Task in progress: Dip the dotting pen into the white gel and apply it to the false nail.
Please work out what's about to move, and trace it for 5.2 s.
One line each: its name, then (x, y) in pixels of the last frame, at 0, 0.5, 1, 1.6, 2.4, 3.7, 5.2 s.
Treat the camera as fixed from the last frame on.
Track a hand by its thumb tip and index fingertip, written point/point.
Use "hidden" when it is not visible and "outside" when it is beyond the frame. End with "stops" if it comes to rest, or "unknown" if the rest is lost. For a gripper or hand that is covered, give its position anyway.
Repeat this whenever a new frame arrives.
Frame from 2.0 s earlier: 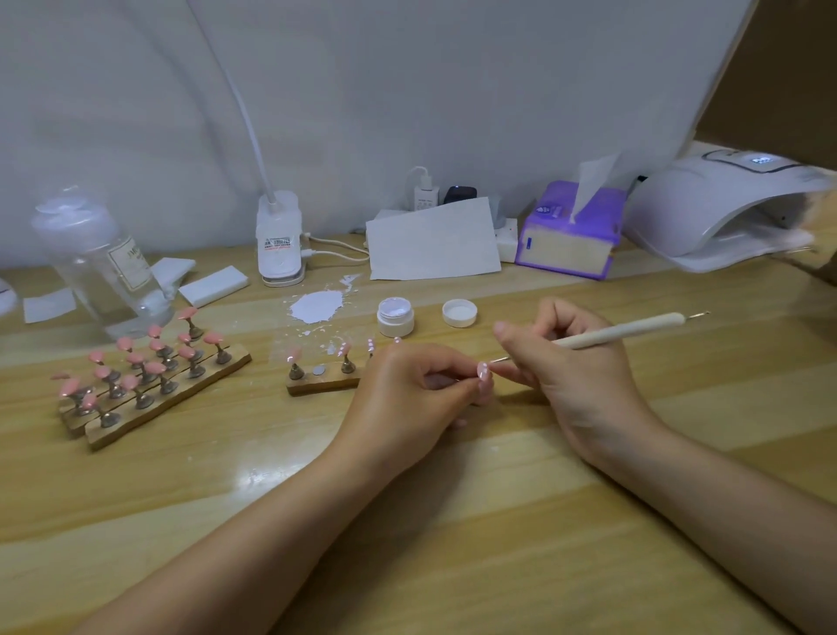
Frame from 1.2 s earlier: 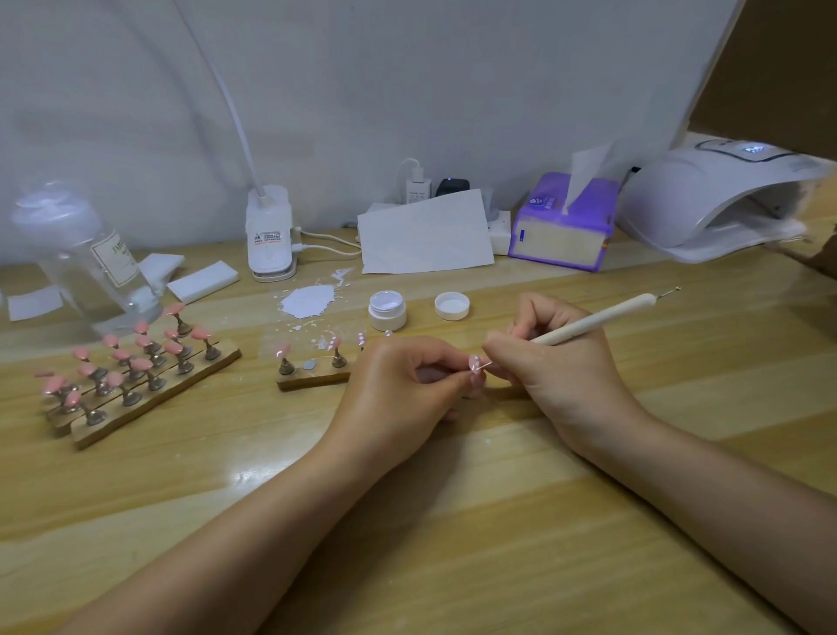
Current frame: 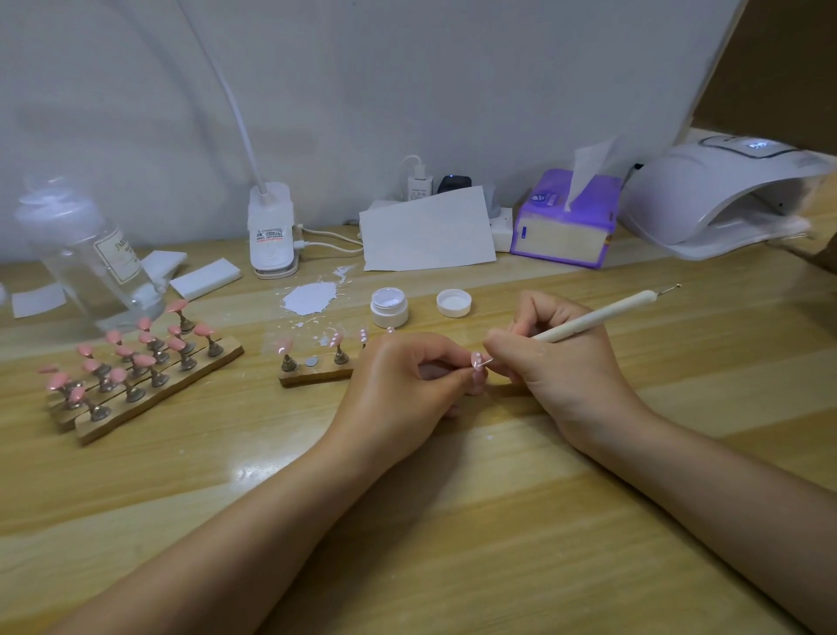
white dotting pen: (582, 323) (583, 322) (583, 323) (586, 321) (586, 321) (611, 319) (602, 318)
pink false nail on metal stand: (477, 361) (477, 361) (477, 361) (478, 362) (478, 362) (472, 337) (307, 349)
left hand: (488, 366)/(495, 373) (488, 368)/(497, 372) (489, 369)/(497, 372) (489, 366)/(496, 376) (489, 369)/(494, 374) (477, 338)/(489, 327) (286, 357)/(293, 368)
right hand: (477, 345)/(523, 343) (477, 344)/(523, 345) (477, 343)/(527, 346) (481, 333)/(527, 345) (478, 336)/(530, 347) (506, 289)/(556, 322) (492, 295)/(535, 335)

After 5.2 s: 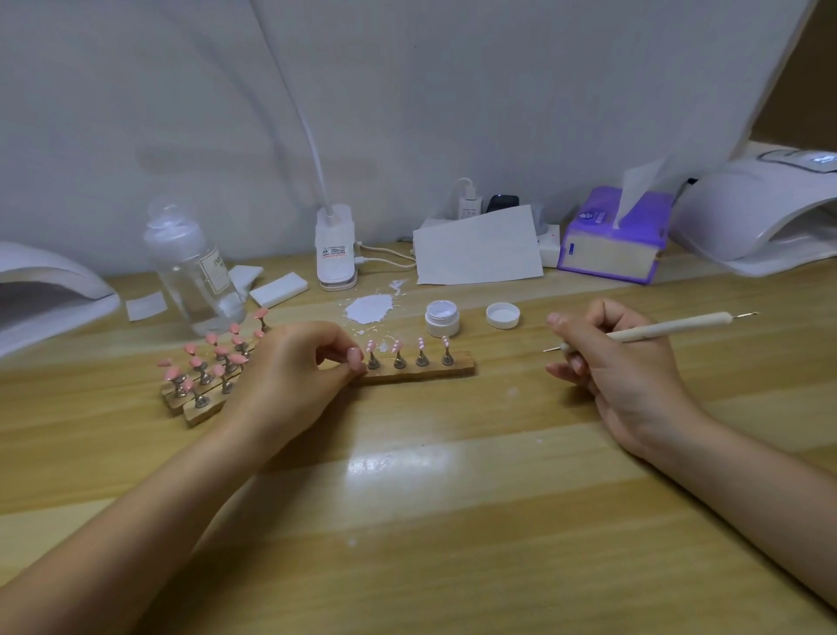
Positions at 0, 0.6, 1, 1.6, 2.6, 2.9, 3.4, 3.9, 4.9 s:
white dotting pen: (650, 331) (651, 336) (621, 251) (537, 222) (471, 263) (497, 242) (634, 324) stops
pink false nail on metal stand: (354, 359) (543, 379) (537, 375) (534, 371) (534, 369) (530, 369) (532, 375) stops
left hand: (354, 360)/(361, 370) (544, 387)/(555, 392) (543, 377)/(548, 390) (536, 378)/(553, 384) (540, 377)/(549, 381) (532, 375)/(547, 382) (536, 381)/(547, 390) (532, 379)/(550, 384) (528, 380)/(549, 384)
right hand: (542, 308)/(584, 346) (555, 304)/(582, 322) (563, 199)/(550, 275) (513, 193)/(548, 185) (425, 258)/(454, 284) (436, 235)/(471, 262) (540, 306)/(561, 327) (534, 343)/(582, 347) (529, 343)/(575, 346)

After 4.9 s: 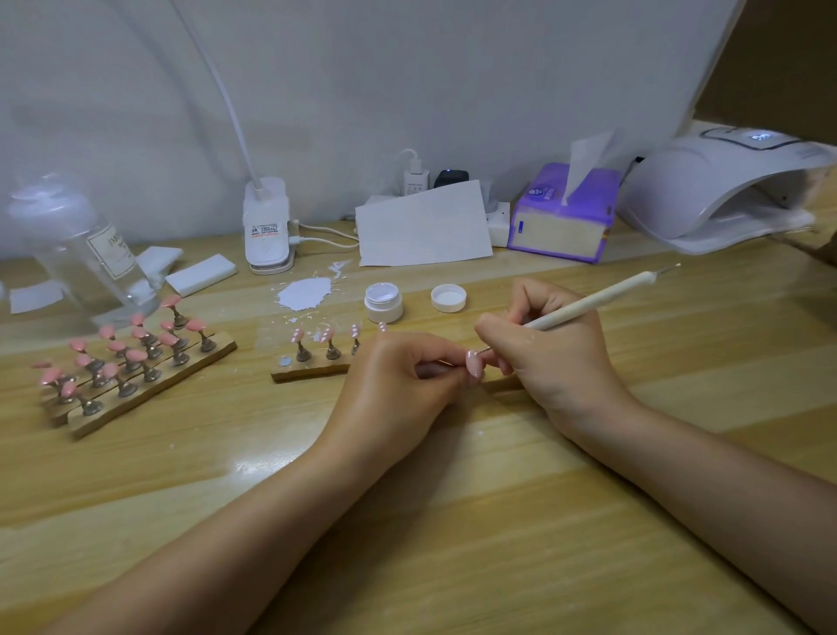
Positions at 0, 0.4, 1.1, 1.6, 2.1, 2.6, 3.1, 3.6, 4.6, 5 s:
right hand: (472, 327)/(517, 330) (472, 320)/(519, 330) (469, 321)/(515, 332) (470, 323)/(517, 331) (471, 326)/(516, 330) (472, 322)/(514, 330) (471, 323)/(518, 331) (480, 306)/(529, 329) (476, 336)/(519, 342) (475, 334)/(515, 341)

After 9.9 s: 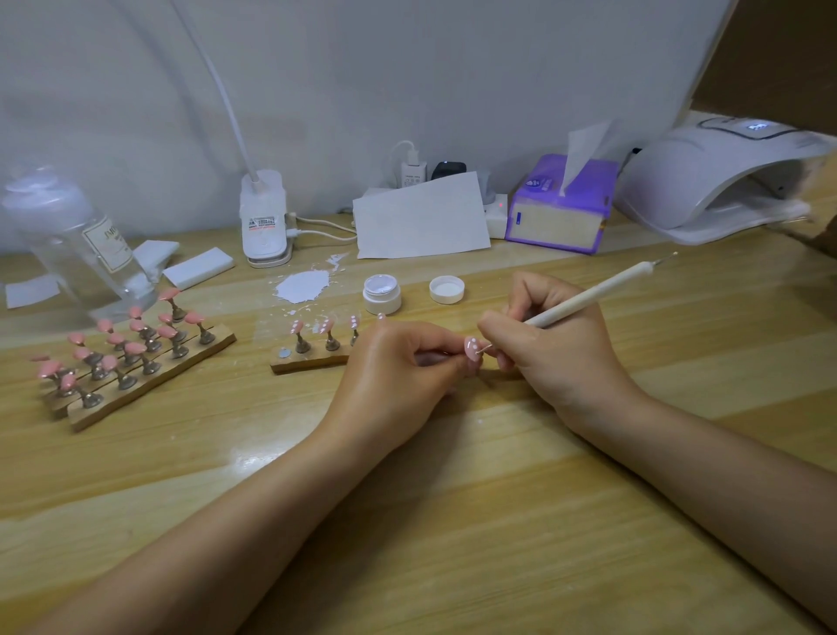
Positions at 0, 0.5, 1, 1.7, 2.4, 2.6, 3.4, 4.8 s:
white dotting pen: (577, 302) (578, 302) (581, 302) (582, 302) (581, 303) (582, 301) (582, 301) (613, 296)
left hand: (485, 351)/(497, 351) (483, 352)/(494, 358) (488, 350)/(497, 355) (490, 346)/(502, 340) (490, 346)/(505, 337) (488, 347)/(505, 337) (490, 346)/(507, 327) (483, 350)/(491, 348)
right hand: (474, 321)/(516, 326) (473, 325)/(514, 326) (474, 324)/(516, 325) (476, 323)/(514, 325) (475, 323)/(513, 325) (475, 322)/(513, 324) (474, 320)/(514, 325) (494, 258)/(535, 294)

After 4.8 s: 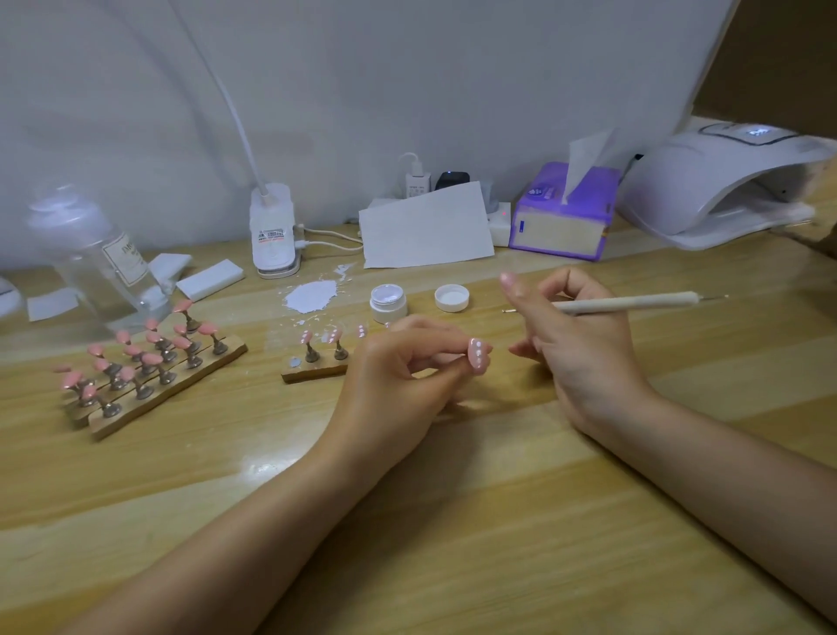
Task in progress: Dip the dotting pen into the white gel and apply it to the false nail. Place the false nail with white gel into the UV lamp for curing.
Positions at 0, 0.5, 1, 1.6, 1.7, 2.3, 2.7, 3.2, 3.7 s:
white dotting pen: (615, 304) (530, 349) (461, 380) (444, 372) stops
wooden nail holder strip: (341, 368) (341, 368) (341, 368) (343, 362) (344, 362) (511, 277) (787, 232) (759, 226) (738, 221)
pink false nail on metal stand: (310, 346) (310, 346) (310, 346) (310, 346) (310, 346) (467, 270) (747, 231) hidden hidden
pink false nail on metal stand: (477, 355) (308, 284) (282, 351) (281, 347) (283, 347) (444, 276) (726, 235) hidden hidden
left hand: (488, 358)/(495, 356) (332, 287)/(325, 288) (298, 345)/(295, 348) (308, 359)/(293, 350) (312, 367)/(297, 353) (341, 399)/(320, 316) (322, 387)/(321, 350) (471, 330)/(477, 307) (648, 278)/(645, 258)
right hand: (497, 268)/(538, 302) (459, 325)/(463, 306) (457, 350)/(422, 313) (408, 329)/(389, 317) (394, 349)/(384, 335) (571, 290)/(566, 271) outside unknown

